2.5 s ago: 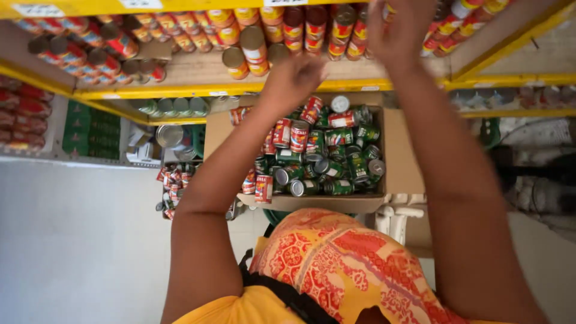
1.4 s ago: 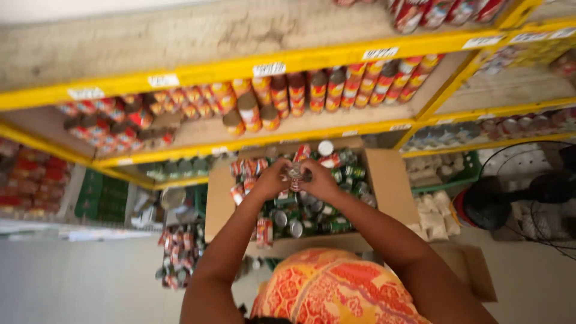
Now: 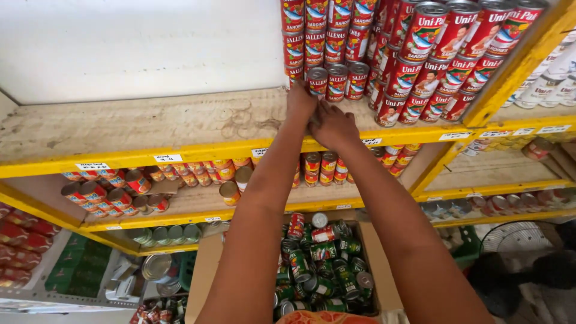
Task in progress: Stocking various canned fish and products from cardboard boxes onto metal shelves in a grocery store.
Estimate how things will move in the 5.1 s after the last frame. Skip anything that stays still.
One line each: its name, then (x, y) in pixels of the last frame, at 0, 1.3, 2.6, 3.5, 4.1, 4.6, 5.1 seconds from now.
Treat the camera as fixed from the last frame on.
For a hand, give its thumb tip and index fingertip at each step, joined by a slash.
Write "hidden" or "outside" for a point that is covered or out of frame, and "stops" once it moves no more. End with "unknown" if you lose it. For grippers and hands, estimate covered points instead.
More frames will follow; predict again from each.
red Sallenas sardine can: (316, 83) hidden (305, 89) stops
red Sallenas sardine can: hidden (256, 276) (286, 105) (288, 84) (290, 87) hidden hidden
left hand: (320, 93)/(308, 85) (264, 253)/(266, 248) (294, 114)/(279, 91) (300, 95)/(283, 90) (301, 97)/(281, 89) (273, 174)/(267, 170) (237, 262)/(229, 258)

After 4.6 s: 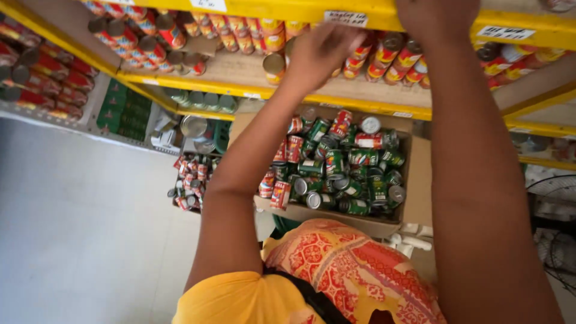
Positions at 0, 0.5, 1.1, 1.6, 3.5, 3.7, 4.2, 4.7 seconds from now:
red Sallenas sardine can: (280, 150) (277, 142) (271, 143) (274, 137) hidden hidden hidden hidden
red Sallenas sardine can: (262, 156) (262, 156) (262, 156) (262, 156) (262, 156) (262, 156) (264, 148) (274, 131)
left hand: (356, 41)/(347, 33) (277, 138)/(270, 133) (278, 138)/(266, 120) (283, 138)/(270, 123) unknown

